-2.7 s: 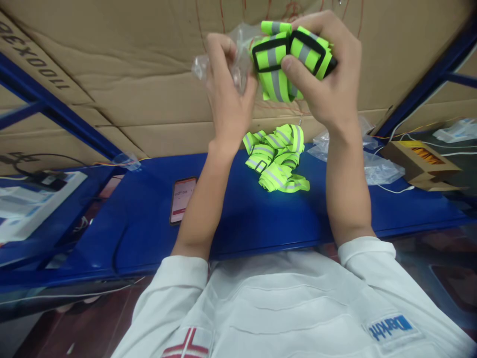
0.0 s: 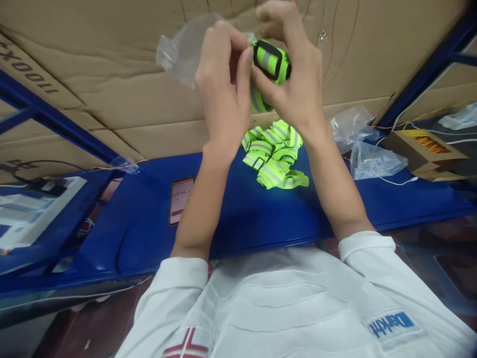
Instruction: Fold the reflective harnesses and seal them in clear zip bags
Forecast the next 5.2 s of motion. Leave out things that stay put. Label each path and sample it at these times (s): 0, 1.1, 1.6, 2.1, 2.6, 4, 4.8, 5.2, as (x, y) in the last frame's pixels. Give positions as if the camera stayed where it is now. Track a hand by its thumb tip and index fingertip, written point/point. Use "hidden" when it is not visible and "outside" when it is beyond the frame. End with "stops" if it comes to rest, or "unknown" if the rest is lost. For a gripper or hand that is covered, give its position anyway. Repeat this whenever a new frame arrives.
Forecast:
folded neon reflective harness: (268, 74) (290, 39) (285, 23) (241, 46) (261, 70) (260, 112) (261, 154) (253, 164)
clear zip bag: (195, 50) (243, 10) (261, 5) (210, 20) (251, 66) (258, 102) (261, 148) (253, 160)
left hand: (254, 60)/(253, 63) (275, 60)/(281, 78) (262, 47)/(258, 50) (207, 16)/(259, 16) (241, 62)/(277, 80) (261, 78)/(246, 58) (262, 132)/(254, 126) (248, 141)/(246, 137)
right hand: (253, 60)/(246, 51) (260, 29)/(268, 21) (321, 19)/(306, 8) (250, 86)/(258, 25) (262, 80)/(272, 49) (278, 56)/(282, 57) (266, 136)/(266, 131) (267, 145)/(267, 146)

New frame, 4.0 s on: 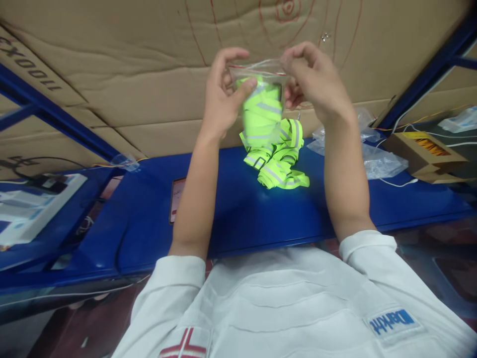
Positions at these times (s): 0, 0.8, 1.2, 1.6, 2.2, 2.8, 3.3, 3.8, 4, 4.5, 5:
folded neon reflective harness: (262, 112) (262, 154) (254, 164) (249, 160) (251, 156) (249, 159) (246, 145) (237, 121) (240, 122) (247, 124) (248, 127)
clear zip bag: (260, 102) (262, 148) (254, 160) (249, 156) (251, 152) (250, 154) (248, 138) (240, 106) (241, 108) (247, 112) (248, 115)
left hand: (264, 79)/(249, 59) (263, 133)/(255, 127) (249, 142)/(248, 138) (248, 143)/(250, 131) (250, 135)/(248, 120) (249, 137)/(248, 132) (245, 117)/(235, 112) (224, 72)/(215, 63) (225, 70)/(218, 67) (237, 83)/(229, 74) (237, 85)/(238, 80)
right hand: (281, 58)/(285, 59) (267, 137)/(267, 131) (269, 146)/(268, 147) (264, 136)/(264, 134) (260, 133)/(271, 139) (270, 142)/(267, 136) (274, 133)/(279, 130) (260, 85)/(279, 84) (261, 89)/(280, 86) (263, 91)/(273, 91) (267, 96)/(270, 96)

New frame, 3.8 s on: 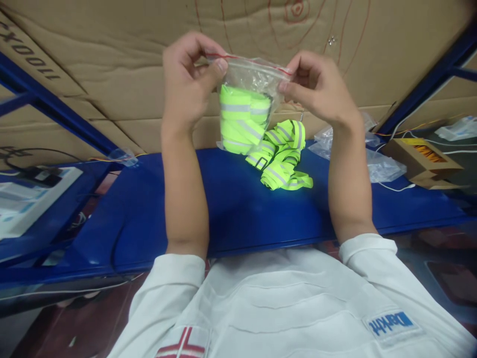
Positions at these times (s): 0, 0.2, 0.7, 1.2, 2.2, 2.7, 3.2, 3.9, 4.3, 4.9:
folded neon reflective harness: (244, 119) (246, 121) (252, 123) (253, 126) (257, 131) (256, 135) (264, 140) (261, 145) (261, 147) (256, 149)
clear zip bag: (247, 104) (248, 107) (253, 111) (254, 115) (257, 121) (256, 126) (263, 131) (260, 137) (260, 140) (256, 143)
left hand: (234, 70)/(224, 61) (235, 67)/(227, 64) (244, 81)/(237, 72) (244, 83)/(246, 79) (264, 88)/(255, 84) (259, 101)/(257, 101) (268, 103)/(260, 106) (253, 112)/(248, 115) (252, 118)/(252, 120) (257, 123)/(256, 122)
right hand: (270, 85)/(287, 85) (269, 88)/(287, 87) (270, 91)/(280, 92) (274, 96)/(277, 97) (265, 104)/(276, 104) (265, 111)/(269, 106) (263, 108)/(268, 109) (264, 118)/(267, 116) (269, 123)/(270, 121) (266, 124)/(267, 123)

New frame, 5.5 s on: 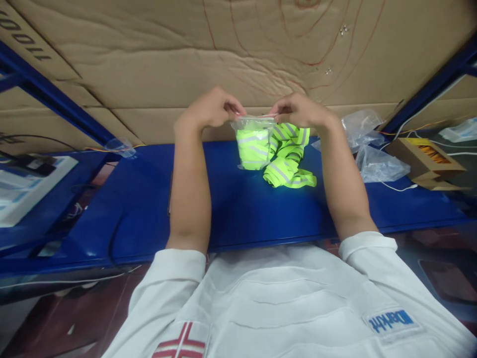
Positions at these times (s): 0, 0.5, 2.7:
folded neon reflective harness: (254, 147) (250, 144) (227, 138)
clear zip bag: (254, 141) (249, 139) (222, 128)
neon reflective harness with black buckle: (291, 139) (291, 139) (279, 137)
left hand: (239, 120)/(246, 119) (238, 116)/(240, 117) (267, 165)/(262, 136)
right hand: (269, 123)/(272, 122) (263, 124)/(266, 122) (319, 112)/(321, 104)

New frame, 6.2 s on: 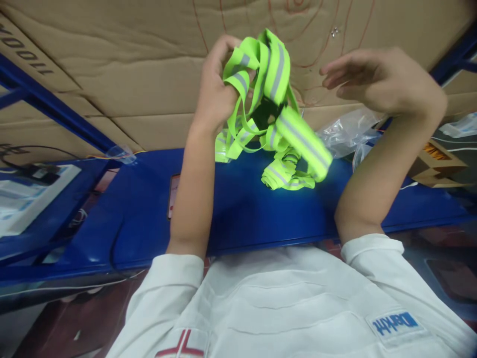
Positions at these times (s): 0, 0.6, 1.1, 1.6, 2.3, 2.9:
neon reflective harness with black buckle: (268, 101) (259, 100) (297, 111) (299, 124) (292, 119) (263, 122)
left hand: (266, 65)/(248, 69) (210, 2)/(226, 20) (249, 137)/(259, 88) (313, 100)/(280, 141) (288, 132)/(277, 129) (270, 86)/(267, 88)
right hand: (322, 97)/(316, 75) (274, 147)/(258, 113) (317, 95)/(304, 51) (298, 81)/(293, 79) (299, 78)/(288, 67) (275, 81)/(274, 75)

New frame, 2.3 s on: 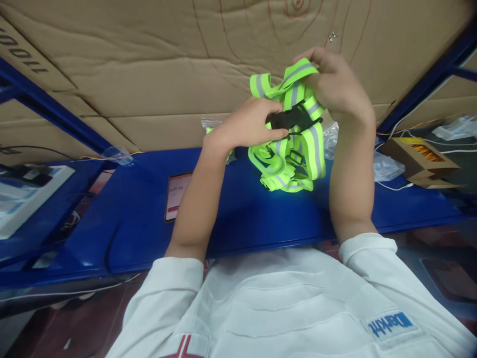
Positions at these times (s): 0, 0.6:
neon reflective harness with black buckle: (292, 121) (263, 124)
left hand: (287, 134)/(277, 131) (271, 89)/(268, 91)
right hand: (298, 81)/(288, 71) (276, 84)/(275, 78)

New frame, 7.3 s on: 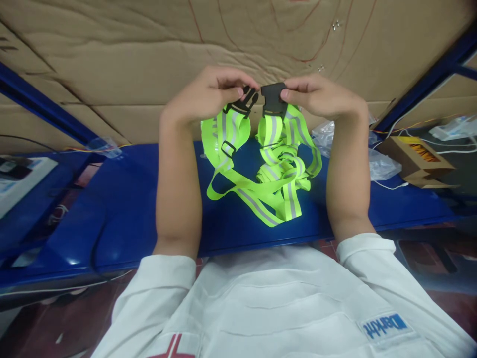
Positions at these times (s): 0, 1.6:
neon reflective harness with black buckle: (261, 149) (274, 154)
right hand: (276, 99)/(279, 109) (284, 101)/(294, 93)

